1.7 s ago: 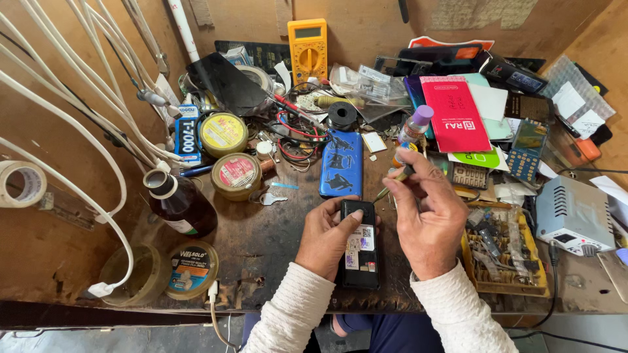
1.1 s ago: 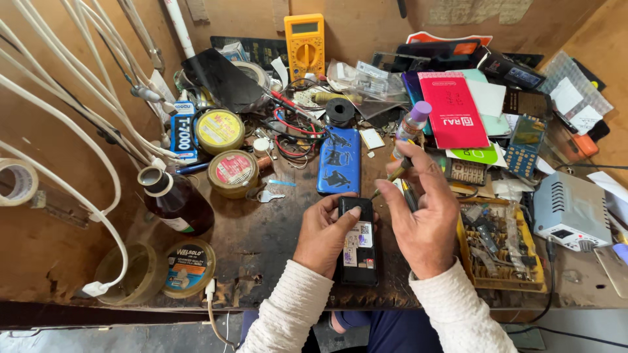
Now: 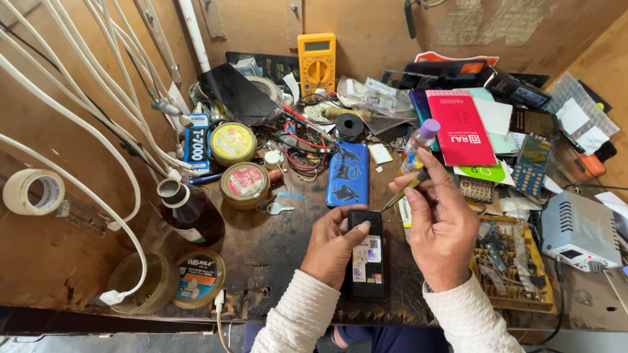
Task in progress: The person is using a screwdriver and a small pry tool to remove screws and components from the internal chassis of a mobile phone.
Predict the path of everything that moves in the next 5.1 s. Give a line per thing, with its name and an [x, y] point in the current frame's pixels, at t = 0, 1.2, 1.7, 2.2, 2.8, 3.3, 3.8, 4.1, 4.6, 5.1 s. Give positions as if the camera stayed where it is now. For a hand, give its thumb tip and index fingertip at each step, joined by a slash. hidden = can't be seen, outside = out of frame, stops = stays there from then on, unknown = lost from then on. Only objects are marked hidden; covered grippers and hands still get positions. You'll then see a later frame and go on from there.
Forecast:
gold precision screwdriver with black cap: [405, 190] [385, 186] [376, 186] [373, 188] [376, 189] [376, 188] [370, 193] stops
right hand: [406, 188]/[421, 151] [381, 188]/[405, 152] [366, 192]/[387, 159] [367, 196]/[387, 153] [366, 195]/[390, 155] [366, 197]/[386, 156] [362, 200]/[382, 161] [364, 190]/[384, 167] [373, 184]/[376, 181] [363, 186]/[378, 154]

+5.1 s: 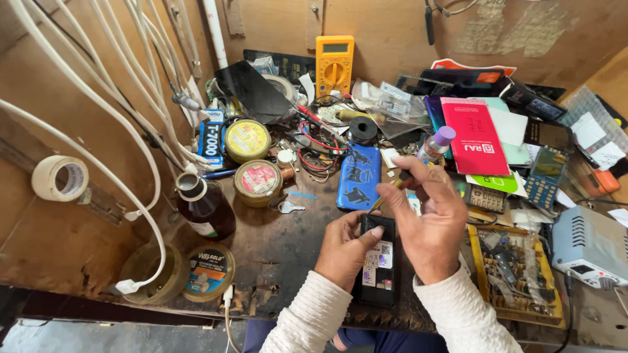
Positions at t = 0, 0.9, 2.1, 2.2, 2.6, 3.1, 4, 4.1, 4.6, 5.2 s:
black keypad mobile phone: [377, 261] [377, 262] [379, 262] [379, 261] [396, 208] [370, 214] [318, 225] [315, 227] [333, 217] [357, 204]
gold precision screwdriver with black cap: [388, 193] [387, 189] [436, 191] [450, 193] [477, 213] [471, 218] [465, 220] [463, 220] [457, 219] [441, 195]
left hand: [381, 232]/[381, 217] [382, 233]/[383, 218] [381, 230]/[379, 220] [384, 232]/[383, 223] [394, 217]/[391, 204] [393, 226]/[393, 228] [370, 239]/[396, 221] [366, 243]/[389, 223] [359, 249]/[388, 223] [359, 213]/[366, 181]
right hand: [381, 189]/[397, 158] [387, 191]/[398, 154] [429, 193]/[474, 154] [445, 194]/[492, 158] [472, 211]/[516, 182] [470, 216]/[512, 187] [463, 219]/[502, 188] [461, 217]/[502, 187] [453, 217]/[494, 184] [434, 206]/[453, 175]

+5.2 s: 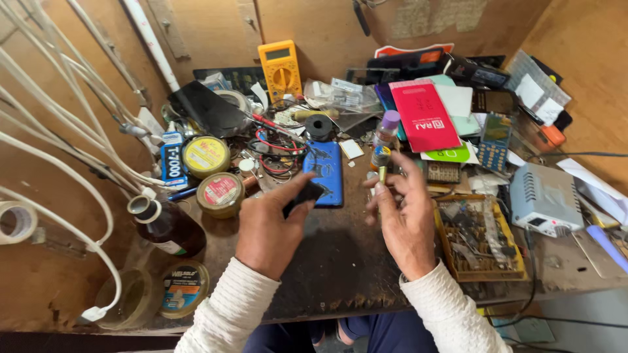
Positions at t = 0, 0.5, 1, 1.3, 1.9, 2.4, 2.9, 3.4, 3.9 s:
black keypad mobile phone: [304, 198] [300, 229] [315, 242] [325, 242] [325, 239] [309, 230] [310, 228] [323, 215] [328, 199]
gold precision screwdriver with black cap: [383, 176] [349, 173] [358, 193] [378, 190] [377, 187] [339, 203] [314, 209] [320, 199] [331, 179]
left hand: [308, 206]/[309, 175] [294, 199]/[292, 195] [312, 223]/[310, 213] [325, 225]/[324, 210] [316, 214]/[321, 208] [282, 208]/[311, 201] [284, 205]/[309, 195] [302, 193]/[335, 189] [305, 177]/[334, 166]
right hand: [377, 187]/[390, 155] [336, 188]/[347, 175] [348, 206]/[353, 204] [360, 202]/[368, 188] [373, 184]/[382, 170] [331, 203]/[363, 160] [307, 215]/[330, 171] [314, 206]/[331, 166] [326, 187]/[340, 149]

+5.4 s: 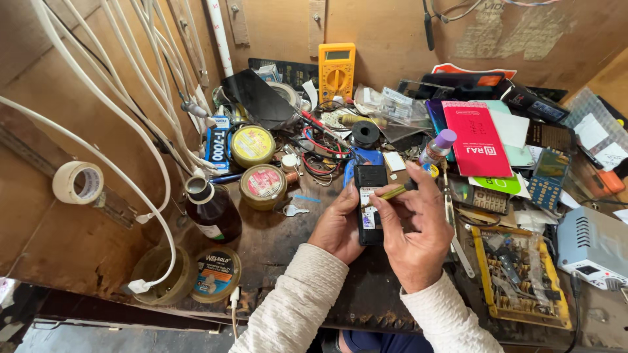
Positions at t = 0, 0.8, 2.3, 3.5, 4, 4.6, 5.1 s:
gold precision screwdriver with black cap: [390, 193] [389, 190] [379, 196] [387, 191] [388, 195] [394, 193] [479, 207]
left hand: [353, 184]/[375, 170] [356, 186]/[374, 171] [352, 185]/[372, 174] [355, 187]/[373, 176] [355, 186]/[373, 175] [357, 188]/[376, 176] [381, 187]/[378, 162]
right hand: [378, 202]/[411, 164] [375, 191]/[400, 164] [388, 190]/[394, 159] [378, 188]/[396, 159] [394, 193]/[406, 160] [392, 193]/[416, 157] [483, 207]/[536, 184]

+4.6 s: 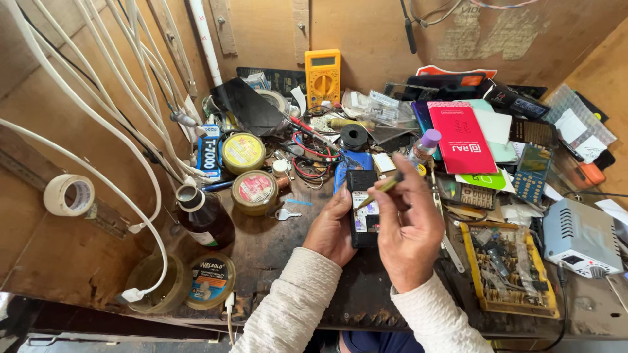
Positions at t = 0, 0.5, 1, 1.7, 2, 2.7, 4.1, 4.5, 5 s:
black keypad mobile phone: [364, 209] [365, 198] [390, 197] [333, 225] [336, 229] [335, 229] [352, 208] stops
gold precision screwdriver with black cap: [379, 190] [462, 200] [470, 208] [417, 214] [406, 211] [371, 210] [384, 188] [381, 186] [382, 182]
left hand: [346, 187]/[364, 175] [368, 185]/[365, 161] [412, 208]/[385, 166] [341, 227]/[336, 206] [343, 231]/[339, 210] [344, 231]/[340, 208] [357, 213]/[360, 189] stops
right hand: [377, 190]/[398, 154] [466, 200]/[514, 175] [471, 209]/[514, 186] [417, 215]/[442, 187] [398, 211]/[432, 178] [362, 213]/[388, 180] [379, 188]/[392, 159] [379, 186]/[389, 156] [371, 188]/[389, 157]

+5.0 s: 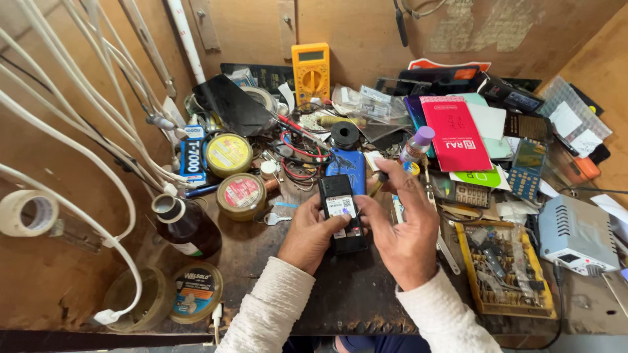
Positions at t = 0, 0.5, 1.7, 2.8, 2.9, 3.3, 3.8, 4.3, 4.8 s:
gold precision screwdriver with black cap: [374, 191] [369, 192] [367, 194] [369, 196] [368, 193] [370, 197] [370, 194] [396, 196] [421, 195]
left hand: [348, 220]/[350, 193] [347, 217]/[351, 194] [345, 221]/[349, 197] [345, 221]/[349, 197] [345, 220]/[350, 196] [344, 221]/[348, 199] [344, 221]/[348, 198] [345, 221]/[346, 198] [365, 212]/[347, 191]
right hand: [362, 197]/[380, 165] [366, 187]/[378, 160] [369, 189]/[375, 158] [374, 190]/[382, 156] [365, 197]/[383, 164] [362, 196]/[378, 168] [375, 189]/[381, 154] [401, 195]/[426, 159] [426, 195]/[457, 161]

